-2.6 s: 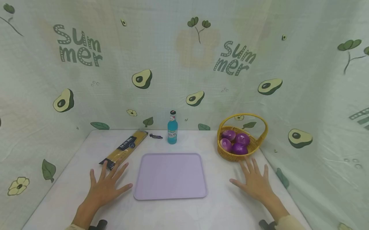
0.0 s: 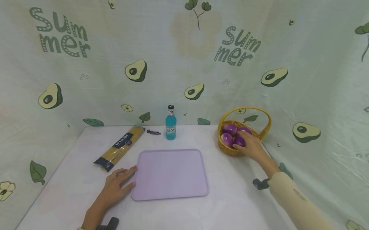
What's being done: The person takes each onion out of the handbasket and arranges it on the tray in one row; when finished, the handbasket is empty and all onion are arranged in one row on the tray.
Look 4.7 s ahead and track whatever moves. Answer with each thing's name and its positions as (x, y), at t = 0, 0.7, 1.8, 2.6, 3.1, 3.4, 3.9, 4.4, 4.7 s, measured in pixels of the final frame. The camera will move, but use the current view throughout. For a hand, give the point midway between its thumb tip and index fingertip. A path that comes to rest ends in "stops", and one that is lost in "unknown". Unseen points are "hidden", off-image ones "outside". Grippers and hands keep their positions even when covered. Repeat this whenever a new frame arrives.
right hand: (239, 139) (234, 139) (230, 140) (229, 137) (231, 135) (234, 135) (235, 136) (234, 138) (233, 139)

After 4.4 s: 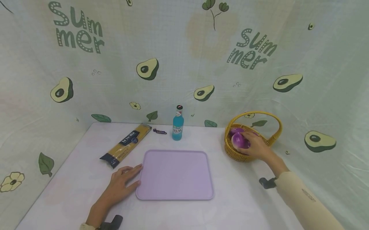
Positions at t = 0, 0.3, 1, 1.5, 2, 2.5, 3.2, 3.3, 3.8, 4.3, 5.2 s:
light purple onion: (239, 141) (237, 142) (234, 144) (232, 144) (229, 145) (226, 145) (223, 148) (222, 148) (220, 149) (217, 149) (211, 151)
right hand: (243, 142) (242, 143) (238, 144) (235, 145) (231, 145) (229, 147) (225, 149) (224, 149) (222, 150) (219, 152) (212, 154)

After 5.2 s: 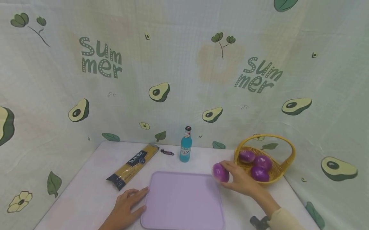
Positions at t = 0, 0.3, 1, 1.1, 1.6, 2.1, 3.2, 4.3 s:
light purple onion: (221, 172) (218, 173) (212, 172) (211, 172) (207, 172) (204, 172) (199, 173) (191, 175)
right hand: (221, 176) (219, 176) (212, 176) (212, 176) (208, 175) (205, 175) (199, 176) (190, 178)

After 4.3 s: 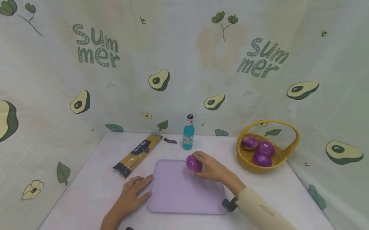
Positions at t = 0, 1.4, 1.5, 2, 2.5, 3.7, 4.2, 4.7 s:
light purple onion: (194, 164) (183, 165) (183, 164) (179, 165) (177, 165) (167, 164) (165, 163) (163, 162)
right hand: (193, 167) (183, 167) (183, 168) (179, 169) (175, 168) (166, 166) (164, 165) (162, 164)

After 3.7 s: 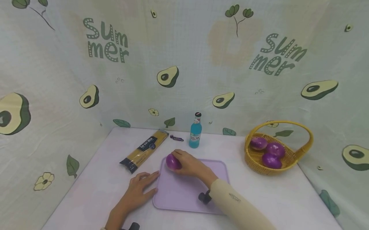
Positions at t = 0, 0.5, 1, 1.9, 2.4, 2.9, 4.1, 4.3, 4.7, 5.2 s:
right hand: (173, 164) (170, 163) (169, 162) (171, 161) (181, 162) (195, 164) (223, 163) (227, 163) (234, 161) (244, 158)

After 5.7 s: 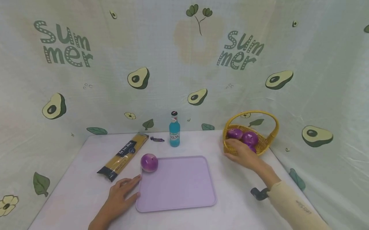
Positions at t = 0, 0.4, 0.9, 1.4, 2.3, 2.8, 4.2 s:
dark purple onion: (251, 149) (251, 149) (251, 149) (251, 149) (246, 148) hidden (244, 146)
right hand: (227, 149) (232, 147) (236, 147) (241, 146) (246, 146) unknown

